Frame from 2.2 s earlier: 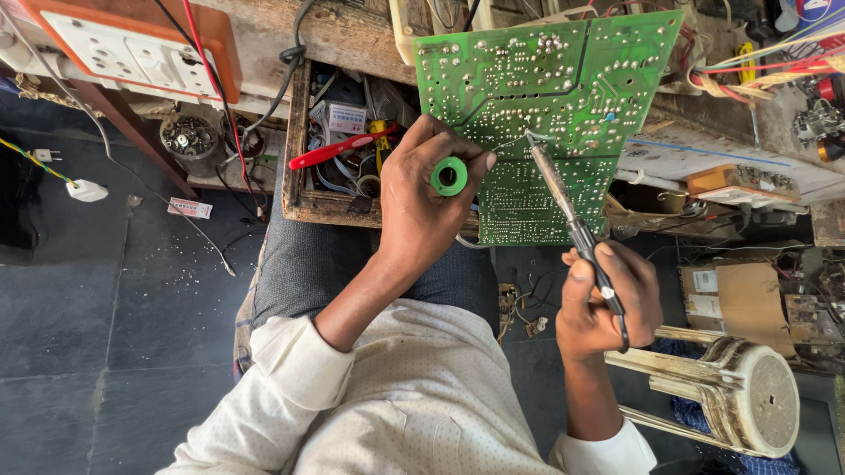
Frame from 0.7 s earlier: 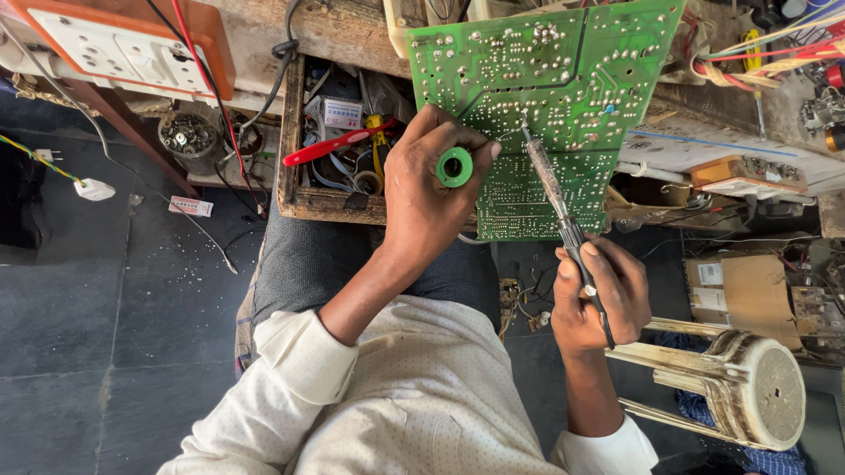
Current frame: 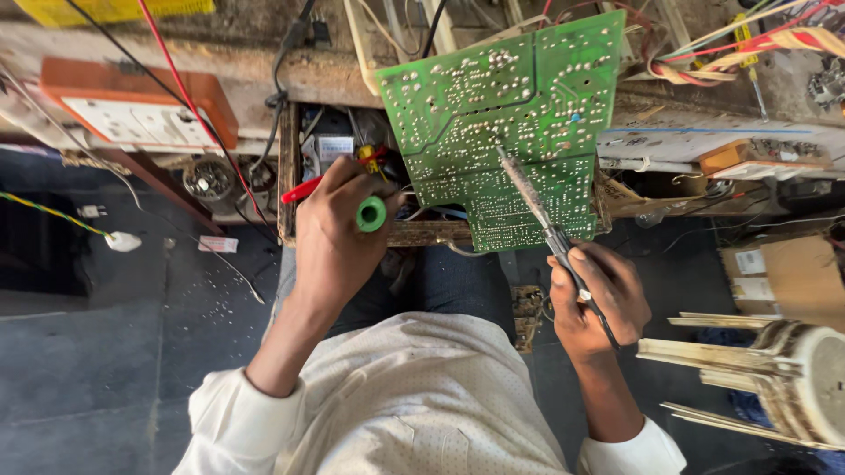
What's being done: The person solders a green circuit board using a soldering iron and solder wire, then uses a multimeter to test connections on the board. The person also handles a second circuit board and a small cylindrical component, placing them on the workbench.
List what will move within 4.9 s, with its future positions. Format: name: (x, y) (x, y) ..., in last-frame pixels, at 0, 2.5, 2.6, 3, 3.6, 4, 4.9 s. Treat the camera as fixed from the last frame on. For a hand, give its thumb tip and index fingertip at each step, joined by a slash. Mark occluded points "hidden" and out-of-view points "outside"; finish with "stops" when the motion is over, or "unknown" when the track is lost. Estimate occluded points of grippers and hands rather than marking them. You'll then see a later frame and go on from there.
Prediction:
red multimeter probe: hidden hidden hidden (241, 291) (415, 329) (487, 389) (479, 222)
black-wired multimeter probe: hidden hidden hidden hidden hidden (398, 315) (342, 198)
left hand: (401, 198)/(387, 191) (243, 210)/(243, 207) (236, 232)/(232, 235) (199, 293)/(234, 291) (269, 437)/(304, 470) (365, 348)/(327, 236) (393, 172)/(382, 146)
right hand: (559, 265)/(576, 249) (630, 270)/(627, 249) (567, 370)/(550, 343) (370, 345)/(359, 295) (363, 290)/(360, 282) (445, 370)/(422, 349) (457, 192)/(463, 170)

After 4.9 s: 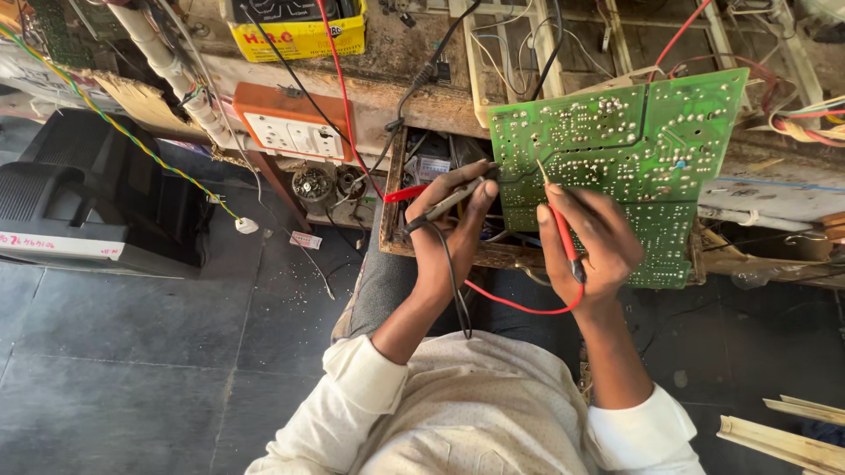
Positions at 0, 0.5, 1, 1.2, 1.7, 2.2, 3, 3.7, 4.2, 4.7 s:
left hand: (491, 186)/(484, 165) (498, 181)/(493, 163) (500, 183)/(495, 165) (498, 182)/(493, 162) (507, 181)/(502, 160) (501, 183)/(497, 163) (505, 186)/(504, 165) stops
right hand: (545, 206)/(553, 187) (538, 197)/(544, 175) (538, 196)/(539, 177) (539, 197)/(540, 176) (543, 196)/(542, 175) (542, 195)/(542, 177) (546, 198)/(546, 179) stops

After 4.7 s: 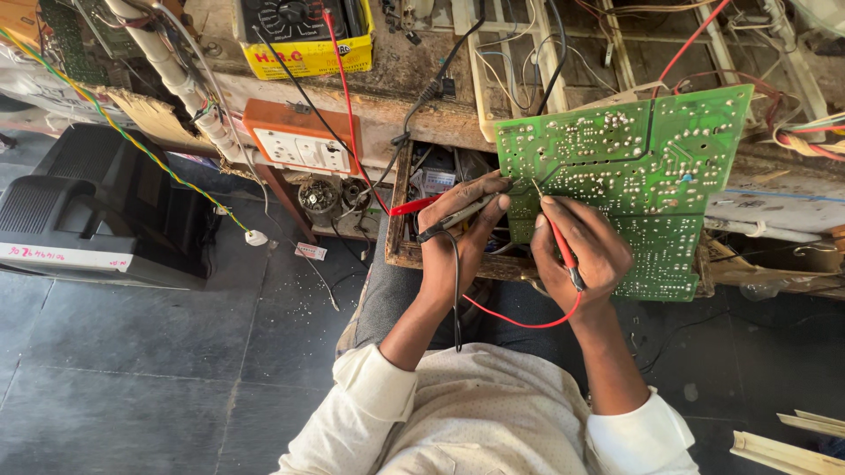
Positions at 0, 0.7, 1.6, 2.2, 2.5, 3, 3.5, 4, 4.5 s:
red multimeter probe: (562, 245) (564, 247) (561, 244) (560, 244) (564, 248) (625, 285) (660, 309) (658, 311) (566, 295)
black-wired multimeter probe: (457, 218) (461, 218) (456, 218) (457, 216) (459, 219) (516, 307) (553, 388) (571, 399) (515, 271)
left hand: (507, 201)/(504, 182) (506, 203)/(505, 184) (504, 201)/(502, 183) (502, 202)/(502, 180) (505, 203)/(504, 183) (561, 277)/(560, 258) (625, 365)/(592, 327) (635, 370)/(600, 335) (526, 207)/(527, 187)
right hand: (544, 213)/(547, 198) (546, 212)/(547, 194) (544, 213)/(544, 196) (543, 211)/(545, 194) (547, 214)/(548, 198) (606, 275)/(643, 212) (659, 289)/(678, 241) (673, 286)/(662, 231) (506, 296)/(525, 274)

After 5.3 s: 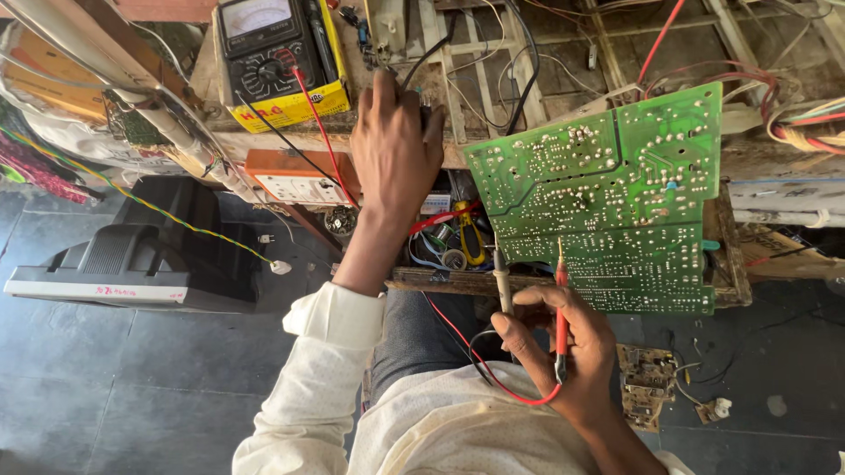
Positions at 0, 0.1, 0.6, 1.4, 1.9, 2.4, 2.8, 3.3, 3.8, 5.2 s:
red multimeter probe: (561, 317) (559, 317) (553, 319) (537, 310) (535, 311) (535, 316) (530, 337) (534, 339) (537, 338) (532, 348)
black-wired multimeter probe: (503, 288) (501, 289) (494, 294) (485, 287) (483, 295) (479, 301) (482, 312) (488, 322) (491, 327) (515, 285)
small black component with metal legs: (425, 116) (416, 113) (357, 95) (447, 256) (453, 266) (451, 269) (457, 277) (465, 283) (466, 285) (473, 283)
left hand: (435, 110)/(416, 113) (429, 109)/(415, 110) (389, 73)/(385, 65) (458, 269)/(462, 246) (462, 281)/(471, 255) (470, 285)/(474, 267) (475, 295)/(483, 275) (483, 301)/(493, 286) (478, 305)/(493, 287) (479, 296)/(492, 275)
right hand: (500, 321)/(519, 298) (498, 325)/(517, 302) (496, 328)/(513, 303) (494, 308)/(501, 287) (491, 314)/(497, 290) (491, 325)/(498, 278) (517, 334)/(514, 288) (513, 328)/(510, 290) (517, 325)/(518, 290) (502, 335)/(518, 315)

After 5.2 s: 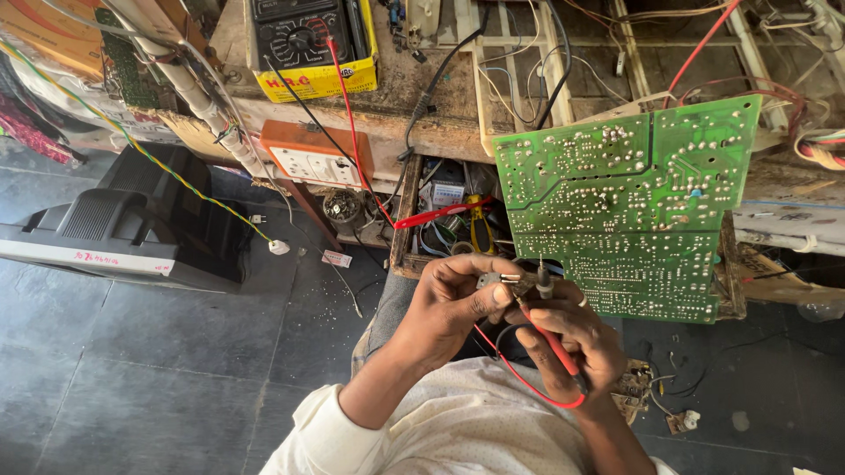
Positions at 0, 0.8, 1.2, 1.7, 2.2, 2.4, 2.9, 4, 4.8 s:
green circuit board: (630, 207) (630, 207) (630, 207) (630, 207) (630, 207) (630, 207) (619, 223) (651, 214) (686, 184)
red multimeter probe: (556, 347) (506, 322) (505, 325) (486, 308) (444, 389) (419, 402) (419, 402) (419, 402) hidden
black-wired multimeter probe: (544, 284) (518, 298) (520, 295) (487, 329) (461, 356) (452, 366) stops
small black component with metal legs: (494, 280) (487, 273) (488, 272) (463, 259) (455, 193) (452, 168) (445, 108) stops
left hand: (502, 292)/(514, 272) (495, 283)/(509, 274) (494, 286)/(507, 275) (485, 270)/(483, 256) (467, 115)/(457, 106) (469, 107)/(458, 86) (504, 204)/(521, 201) (500, 177)/(555, 174) (494, 167)/(534, 173)
right hand: (520, 333)/(539, 314) (530, 318)/(527, 299) (528, 319)/(525, 303) (498, 345)/(496, 292) (452, 414)/(441, 381) (479, 402)/(469, 354) (547, 293)/(564, 267) (565, 295)/(574, 285) (593, 274)/(593, 251)

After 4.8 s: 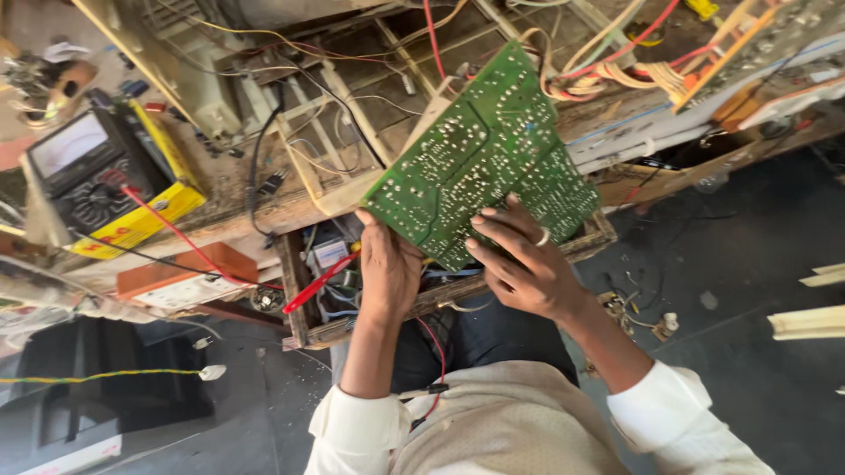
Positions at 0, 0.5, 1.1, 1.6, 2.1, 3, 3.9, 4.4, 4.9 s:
green circuit board: (486, 169) (512, 175) (522, 178) (526, 175) (484, 182) (507, 169) (501, 172) (503, 173) (511, 172)
soldering iron: hidden hidden hidden hidden hidden (593, 236) (579, 260) (585, 254) (539, 309)
left hand: (359, 214)/(396, 200) (377, 215)/(423, 182) (376, 207)/(423, 172) (385, 203)/(431, 173) (380, 206)/(435, 172) (423, 213)/(460, 173) (421, 214)/(457, 171) (422, 214)/(463, 171) (431, 208)/(480, 165)
right hand: (485, 260)/(468, 246) (695, 183)/(710, 151) (703, 182)/(664, 148) outside unknown

